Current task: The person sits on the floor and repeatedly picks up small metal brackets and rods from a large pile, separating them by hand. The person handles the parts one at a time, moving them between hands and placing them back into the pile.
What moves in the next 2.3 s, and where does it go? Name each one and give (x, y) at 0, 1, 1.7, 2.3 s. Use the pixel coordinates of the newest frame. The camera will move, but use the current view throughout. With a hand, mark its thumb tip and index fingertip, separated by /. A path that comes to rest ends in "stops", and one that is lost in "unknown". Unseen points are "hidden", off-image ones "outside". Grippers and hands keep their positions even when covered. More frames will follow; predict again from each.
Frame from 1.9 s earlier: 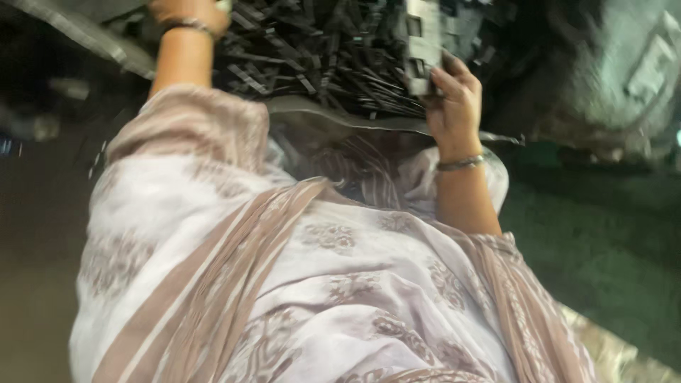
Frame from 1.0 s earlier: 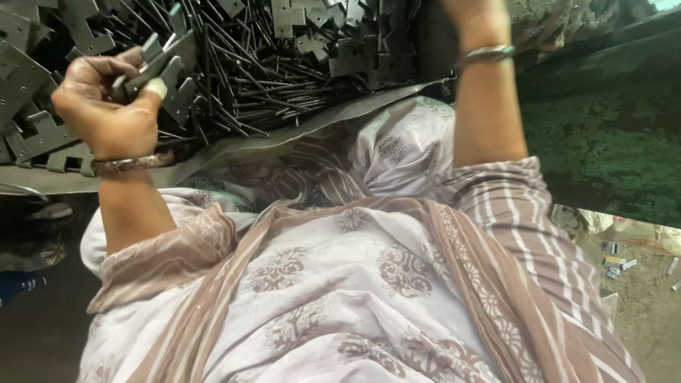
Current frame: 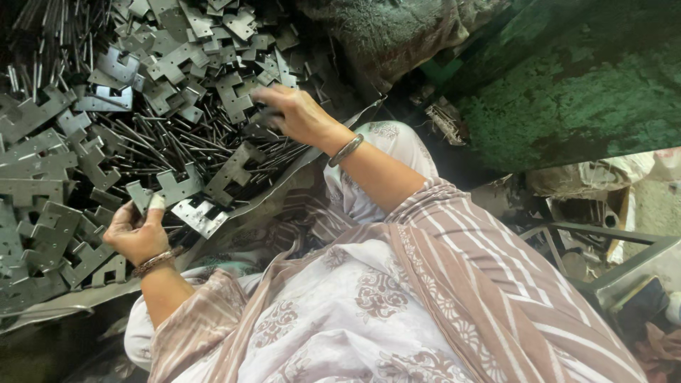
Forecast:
notched metal hinge plate: (165, 188) (126, 197) (194, 169) (193, 175)
notched metal hinge plate: (263, 120) (291, 117) (284, 105) (270, 130)
left hand: (160, 196)/(144, 193) (139, 193)/(126, 184) (185, 187)/(182, 172) (183, 193)/(178, 176)
right hand: (274, 124)/(260, 105) (291, 121)/(284, 112) (298, 106)/(296, 92) (294, 136)/(270, 111)

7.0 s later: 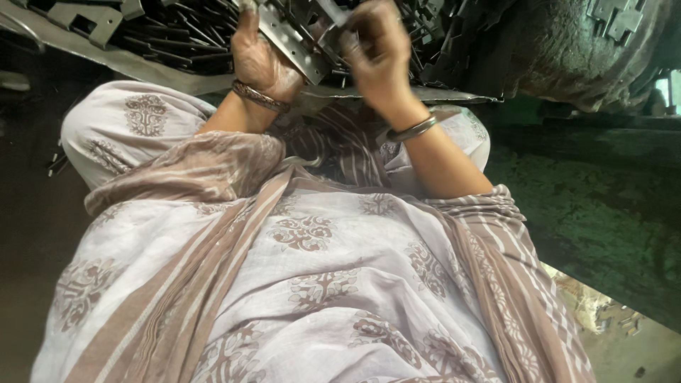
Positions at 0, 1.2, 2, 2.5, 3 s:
gray metal hinge plate: hidden (307, 2) hidden hidden (259, 21)
dark metal hinge plate: hidden hidden hidden (382, 54) (430, 15)
left hand: (245, 0)/outside (278, 12)/outside unknown
right hand: (343, 40)/(355, 14) (390, 26)/(391, 15) unknown

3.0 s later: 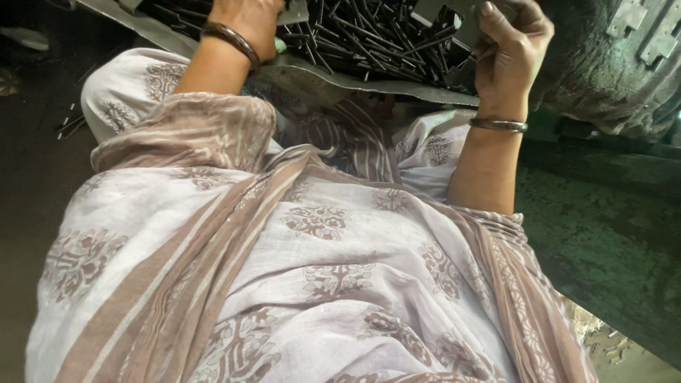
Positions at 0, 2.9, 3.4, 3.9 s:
gray metal hinge plate: hidden (306, 21) outside outside
left hand: (272, 32)/(273, 11) (293, 40)/(288, 7) outside outside
right hand: (488, 9)/(496, 0) (471, 10)/(464, 6) (464, 85)/(455, 57) unknown

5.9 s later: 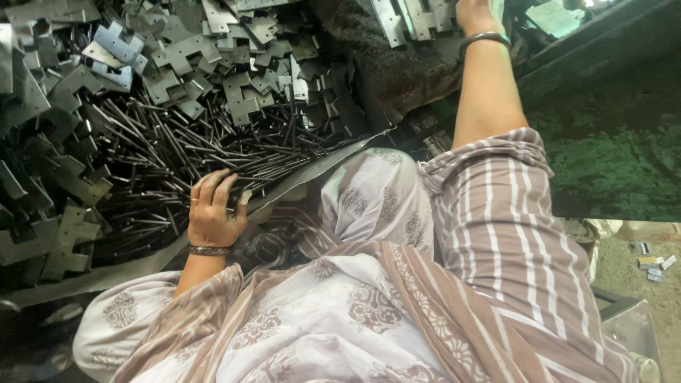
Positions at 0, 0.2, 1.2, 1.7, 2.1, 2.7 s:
long metal rod tool: hidden hidden hidden outside outside (184, 103)
left hand: (247, 190)/(236, 174) (257, 191)/(243, 169) (77, 162)/(28, 171) outside (14, 218)/(9, 211) (196, 143)/(193, 119)

